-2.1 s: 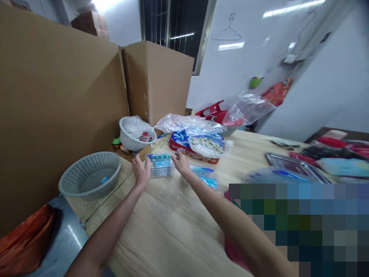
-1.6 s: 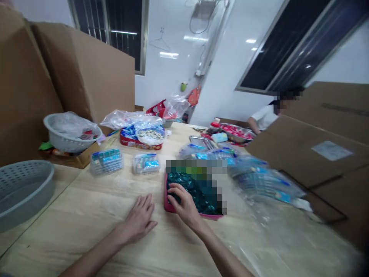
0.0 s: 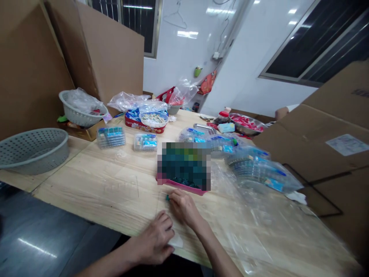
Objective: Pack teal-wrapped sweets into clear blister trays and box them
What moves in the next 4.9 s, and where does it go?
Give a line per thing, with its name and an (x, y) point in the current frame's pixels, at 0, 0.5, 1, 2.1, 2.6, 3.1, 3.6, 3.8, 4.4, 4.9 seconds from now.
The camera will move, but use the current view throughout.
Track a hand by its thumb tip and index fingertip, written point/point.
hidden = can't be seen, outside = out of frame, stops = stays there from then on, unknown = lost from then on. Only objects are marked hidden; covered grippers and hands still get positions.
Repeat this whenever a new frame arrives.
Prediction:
teal-wrapped sweet: hidden hidden hidden hidden hidden hidden (176, 179) (172, 195) (168, 205) (165, 207)
left hand: (172, 251)/(171, 243) (173, 248)/(173, 241) (173, 229)/(173, 227) (170, 201)/(170, 205) (166, 208)/(167, 206) (166, 210)/(167, 208) (168, 199)/(169, 199) (171, 196)/(171, 195) (171, 205)/(167, 201) (163, 201)/(161, 204)
right hand: (174, 198)/(170, 203) (175, 190)/(170, 192) (180, 173)/(179, 170) (172, 206)/(169, 201) (172, 205)/(168, 202) (179, 179)/(175, 177) (177, 182)/(176, 178) (173, 196)/(173, 191) (169, 208)/(167, 201) (169, 209)/(165, 208)

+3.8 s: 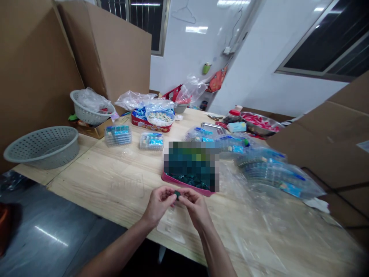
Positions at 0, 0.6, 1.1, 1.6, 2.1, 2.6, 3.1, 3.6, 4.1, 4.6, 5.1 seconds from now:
clear blister tray: (173, 219) (173, 219) (173, 219) (171, 218) (174, 215) (173, 220) (172, 216) (175, 210) (174, 214) (171, 212) (170, 211)
teal-wrapped sweet: (177, 195) (173, 206) (170, 206) (170, 206) (171, 207) (172, 205) stops
teal-wrapped sweet: hidden hidden hidden hidden hidden (175, 204) (172, 212) stops
teal-wrapped sweet: hidden hidden hidden hidden hidden hidden hidden hidden (180, 197) (172, 215) (170, 220)
left hand: (177, 196)/(176, 195) (176, 206)/(172, 201) (168, 201)/(166, 204) (169, 209)/(172, 209) (172, 208)/(177, 206) (175, 205)/(175, 201) (168, 212)/(171, 216) (171, 209)/(173, 211) (178, 196)/(176, 196) (171, 213)/(171, 212) (166, 217)/(171, 218)
right hand: (178, 196)/(178, 191) (175, 208)/(173, 201) (174, 209)/(170, 208) (177, 206)/(171, 203) (189, 179)/(186, 182) (175, 204)/(178, 203) (177, 217)/(173, 219) (195, 177)/(191, 173) (181, 199)/(182, 195) (174, 217)/(173, 218) (173, 222)/(171, 221)

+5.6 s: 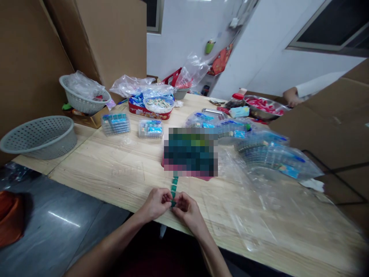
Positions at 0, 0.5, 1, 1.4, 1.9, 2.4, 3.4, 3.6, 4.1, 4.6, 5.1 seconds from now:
clear plastic box with blue label: (150, 127) (150, 127) (150, 127) (150, 127) (150, 127) (150, 127) (152, 127) (152, 125) (127, 115) (120, 118) (119, 118)
clear blister tray: (173, 195) (173, 195) (173, 196) (170, 194) (165, 193) (163, 156) (152, 122) (151, 120) (125, 111) (118, 114) hidden
teal-wrapped sweet: (176, 174) (176, 174) (176, 174) (176, 174) (158, 161) (144, 150) hidden hidden hidden hidden hidden
teal-wrapped sweet: (175, 181) (175, 181) (175, 181) (175, 181) (163, 166) (154, 154) hidden hidden hidden hidden hidden
teal-wrapped sweet: (174, 188) (174, 188) (174, 188) (174, 188) (167, 170) (160, 152) hidden hidden hidden hidden hidden
teal-wrapped sweet: (173, 195) (173, 195) (173, 195) (173, 195) (172, 175) (170, 155) hidden hidden hidden hidden hidden
teal-wrapped sweet: (173, 203) (172, 202) (172, 203) (169, 205) (174, 182) (180, 157) hidden hidden hidden hidden hidden
left hand: (168, 204)/(173, 204) (169, 206)/(173, 201) (168, 203)/(172, 206) (165, 200)/(171, 203) (166, 204)/(168, 201) (148, 156)/(149, 148) (141, 123)/(142, 124) (140, 122)/(142, 123) (116, 115)/(114, 113) (107, 117)/(109, 118) (127, 158)/(129, 148)
right hand: (173, 209)/(175, 203) (172, 207)/(175, 202) (175, 203)/(173, 205) (171, 212)/(167, 201) unknown

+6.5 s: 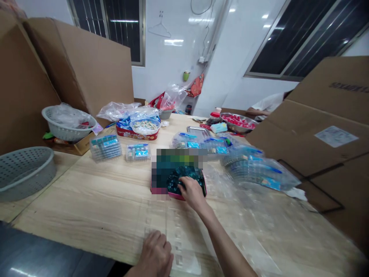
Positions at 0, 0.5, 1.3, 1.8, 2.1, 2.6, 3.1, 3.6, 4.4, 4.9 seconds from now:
clear blister tray: (155, 231) (154, 231) (149, 231) (149, 231) (151, 232) (146, 233) (146, 233) (146, 233) (149, 232) (151, 230)
teal-wrapped sweet: hidden (180, 184) (152, 201) (150, 205) (152, 205) (148, 204) stops
teal-wrapped sweet: hidden hidden hidden hidden hidden (156, 190) (150, 203) (150, 208) stops
left hand: (169, 254)/(168, 254) (165, 226)/(163, 233) (150, 200)/(153, 200) (148, 203)/(152, 205) (151, 204)/(153, 205) (155, 195)/(157, 194) (151, 209)/(148, 205) (149, 209)/(147, 206) (146, 212)/(149, 214) (148, 209)/(150, 211)
right hand: (181, 186)/(178, 184) (180, 185)/(178, 185) (156, 202)/(154, 202) (157, 200)/(152, 201) (166, 179)/(165, 180) (159, 192)/(161, 194) (152, 207)/(156, 206) (151, 210)/(156, 204) (154, 210)/(150, 214) (168, 179)/(165, 181)

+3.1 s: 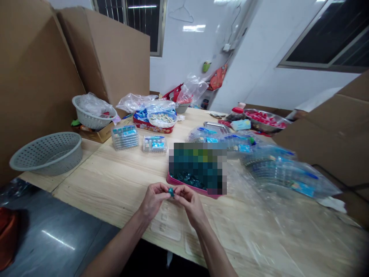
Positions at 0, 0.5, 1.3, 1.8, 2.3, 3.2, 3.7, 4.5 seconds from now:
teal-wrapped sweet: (171, 192) (171, 196) (167, 199) (166, 198) hidden hidden (167, 197) (167, 197)
teal-wrapped sweet: hidden hidden hidden hidden hidden (173, 197) (167, 205) (167, 205)
left hand: (172, 196)/(168, 193) (171, 197)/(168, 194) (163, 199)/(167, 202) (166, 198)/(167, 200) (175, 196)/(176, 200) (174, 199)/(169, 196) (166, 204)/(165, 202) (165, 207)/(169, 209)
right hand: (174, 195)/(176, 195) (172, 197)/(176, 193) (172, 198)/(168, 202) (185, 172)/(183, 173) (185, 173)/(183, 173) (172, 193)/(176, 192) (169, 204)/(170, 201) (184, 179)/(180, 180)

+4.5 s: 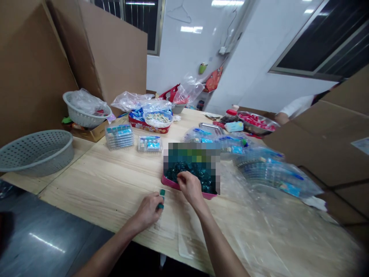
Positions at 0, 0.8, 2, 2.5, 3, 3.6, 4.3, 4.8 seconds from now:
clear blister tray: (163, 216) (161, 219) (163, 212) (161, 214) (161, 214) (159, 213) (154, 215) (150, 241)
teal-wrapped sweet: (162, 199) (162, 199) (162, 199) (162, 199) (162, 199) (162, 199) (162, 199) (144, 231)
teal-wrapped sweet: (160, 206) (157, 207) (157, 207) (157, 207) (157, 207) (157, 207) (157, 207) (145, 239)
teal-wrapped sweet: hidden (166, 195) (160, 213) (155, 214) (155, 214) (155, 214) (155, 214) (153, 246)
teal-wrapped sweet: hidden hidden hidden (177, 174) (162, 201) (156, 220) (150, 223) hidden
left hand: (159, 208)/(163, 211) (167, 196)/(165, 196) (156, 216)/(160, 217) (163, 200)/(162, 204) unknown
right hand: (178, 180)/(175, 181) (165, 199)/(170, 195) (178, 178)/(174, 178) (177, 175)/(175, 177) (166, 202)/(165, 202) (162, 219)/(160, 224) (154, 224)/(147, 231) (161, 265)/(154, 260)

